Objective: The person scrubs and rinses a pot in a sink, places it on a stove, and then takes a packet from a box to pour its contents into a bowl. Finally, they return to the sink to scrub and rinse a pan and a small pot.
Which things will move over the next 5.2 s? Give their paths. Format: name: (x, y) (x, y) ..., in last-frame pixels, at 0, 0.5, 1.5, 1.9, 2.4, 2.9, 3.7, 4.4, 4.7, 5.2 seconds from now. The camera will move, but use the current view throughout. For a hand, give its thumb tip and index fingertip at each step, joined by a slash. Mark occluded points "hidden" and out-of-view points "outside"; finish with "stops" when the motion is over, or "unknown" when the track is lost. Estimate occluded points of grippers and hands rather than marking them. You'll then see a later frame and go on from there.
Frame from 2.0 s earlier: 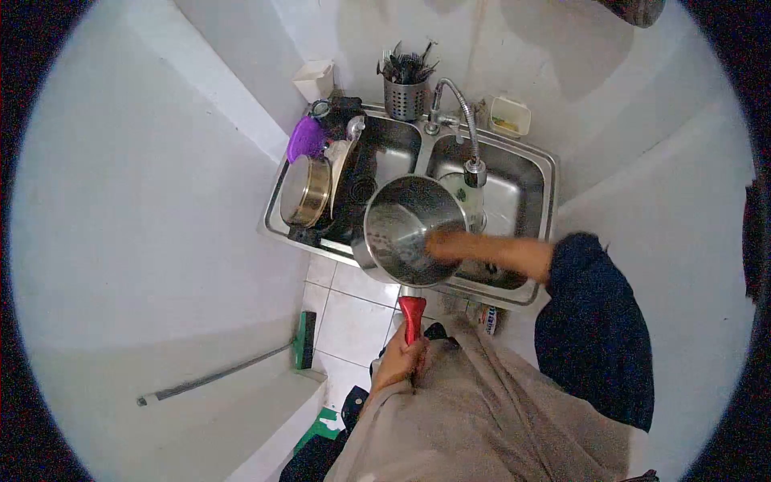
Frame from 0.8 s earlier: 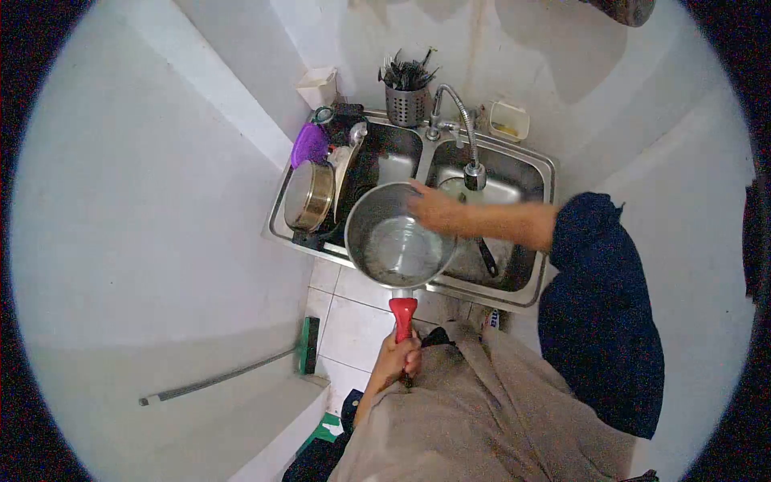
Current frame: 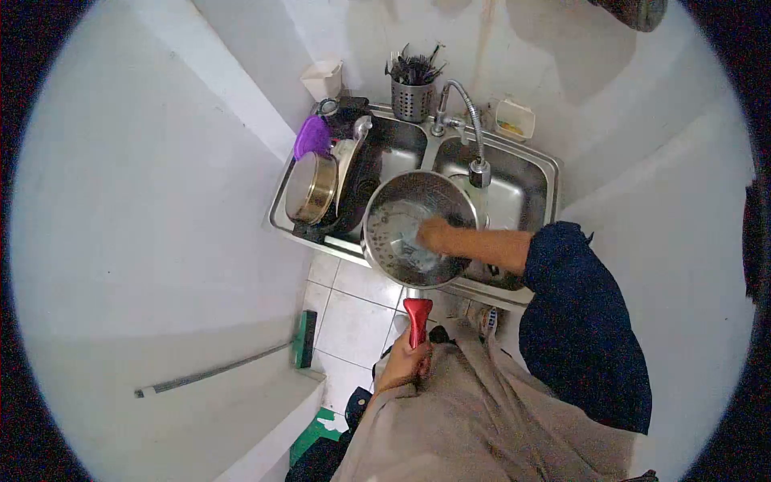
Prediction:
steel saucepan with red handle: (418, 231) (427, 244) (396, 231) (401, 225) (404, 228) (398, 228) (401, 230) (418, 238) (419, 241) (420, 231)
grey scouring pad: (413, 239) (398, 270) (395, 264) (389, 267) (363, 160) (365, 272) (410, 227) (400, 218) (400, 272) (386, 198)
right hand: (418, 246)/(416, 242) (405, 269)/(403, 267) (410, 270)/(414, 266) (402, 270)/(393, 262) (363, 187)/(355, 169) (390, 283)/(365, 269) (420, 241)/(413, 231) (416, 223)/(409, 219) (406, 284)/(397, 278) (411, 213)/(400, 206)

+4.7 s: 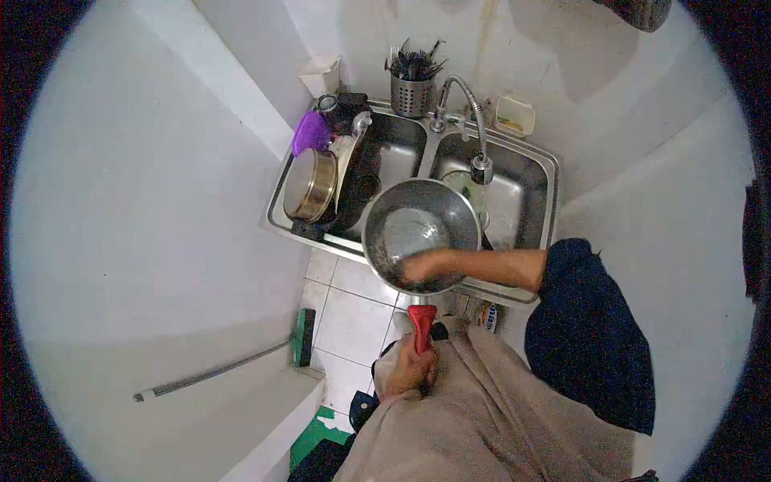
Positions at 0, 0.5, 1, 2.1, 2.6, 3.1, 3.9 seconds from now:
steel saucepan with red handle: (420, 239) (422, 228) (419, 229) (413, 224) (397, 226) (403, 209) (481, 207)
grey scouring pad: (400, 270) (387, 195) (385, 215) (418, 219) (517, 204) (513, 120) (513, 120)
left hand: (434, 349)/(430, 341) (434, 346)/(428, 337) (435, 342)/(428, 337) (429, 339)/(418, 319) (422, 329)/(417, 318) (439, 313)/(433, 305) (483, 285)/(479, 285)
right hand: (407, 282)/(397, 276) (412, 210)/(401, 204) (374, 227)/(374, 209) (429, 245)/(422, 238) (521, 209)/(506, 188) (498, 143)/(498, 140) (513, 177)/(509, 174)

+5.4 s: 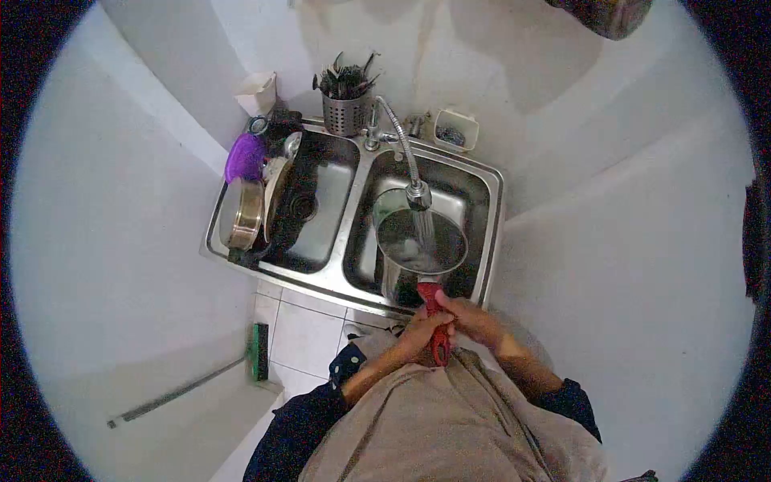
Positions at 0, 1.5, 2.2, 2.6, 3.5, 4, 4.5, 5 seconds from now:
steel saucepan with red handle: (419, 253) (427, 248) (453, 246) (472, 241) (404, 256) (381, 241) (424, 266) (463, 238)
left hand: (449, 313)/(450, 318) (304, 314)/(320, 322) (301, 313)/(317, 321) unknown
right hand: (440, 297)/(432, 317) (427, 325)/(431, 323) (460, 331)/(469, 317) (477, 332)/(486, 319) (439, 326)/(440, 325) (422, 322)/(421, 315) (454, 339)/(451, 337) (449, 324)/(453, 320)

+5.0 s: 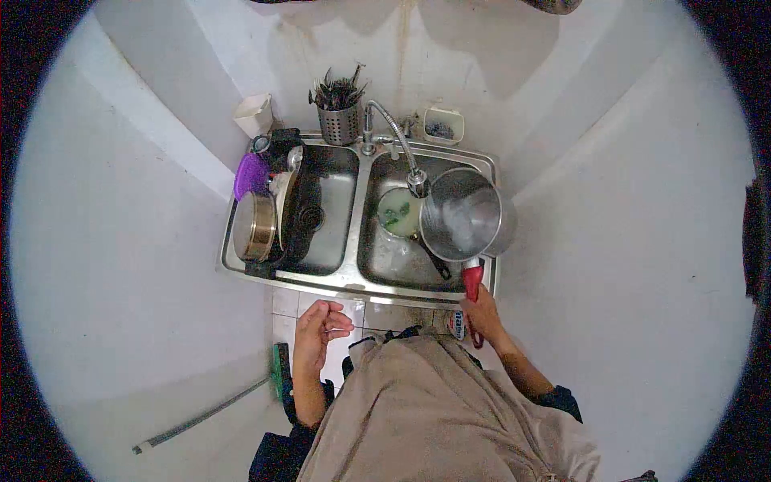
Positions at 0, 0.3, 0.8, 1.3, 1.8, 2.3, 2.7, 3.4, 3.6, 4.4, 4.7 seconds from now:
steel saucepan with red handle: (465, 216) (454, 199) (424, 191) (397, 205) (398, 185) (419, 219) (453, 230) (489, 205) (484, 205) (441, 225) (419, 221)
left hand: (322, 303)/(339, 308) (322, 304)/(339, 311) (321, 307)/(335, 315) (325, 308)/(338, 315) (326, 308)/(340, 315) (326, 307)/(340, 313) (321, 308)/(336, 315) (320, 313)/(335, 318) (317, 315)/(332, 321) stops
right hand: (466, 298)/(469, 293) (449, 279)/(454, 272) (427, 275)/(432, 270) (435, 280)/(433, 276) (427, 269)/(427, 261) (445, 292)/(451, 283) (478, 307)/(484, 295) (503, 293)/(512, 285) (493, 288)/(503, 277) (464, 301)/(468, 299) (446, 297)/(451, 295)

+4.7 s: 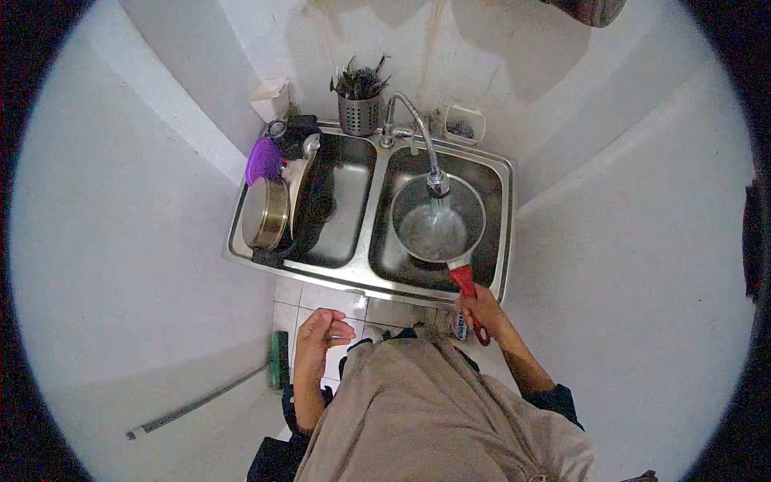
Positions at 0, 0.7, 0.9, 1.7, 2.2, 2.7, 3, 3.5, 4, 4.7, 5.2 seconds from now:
steel saucepan with red handle: (437, 221) (455, 227) (446, 215) (484, 227) (524, 196) (490, 197) (452, 229) (436, 224) stops
left hand: (325, 311)/(341, 317) (327, 311)/(343, 318) (332, 312)/(348, 319) (332, 322)/(347, 327) (327, 327)/(341, 332) (315, 337)/(332, 342) (311, 339)/(328, 343) (317, 332)/(334, 336) (331, 330)/(327, 339) stops
right hand: (459, 300)/(464, 299) (475, 300)/(478, 300) (463, 293)/(465, 294) (501, 300)/(507, 293) (531, 289)/(538, 284) (503, 276)/(509, 274) (467, 290)/(474, 293) (444, 301)/(449, 297) stops

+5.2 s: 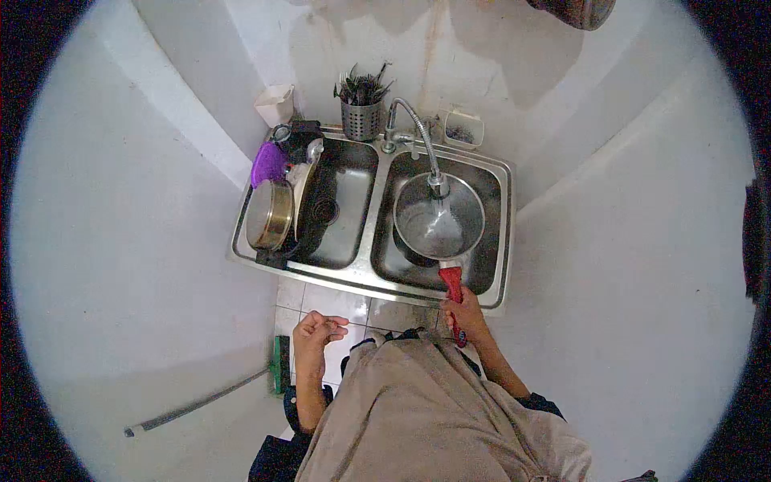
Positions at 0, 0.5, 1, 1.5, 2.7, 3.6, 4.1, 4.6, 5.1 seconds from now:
left hand: (332, 322)/(326, 329) (333, 325)/(328, 332) (332, 326)/(329, 332) (334, 325)/(330, 331) (332, 324)/(328, 330) (332, 322)/(330, 329) (334, 323)/(329, 328) (339, 322)/(333, 327) (344, 316)/(340, 321)

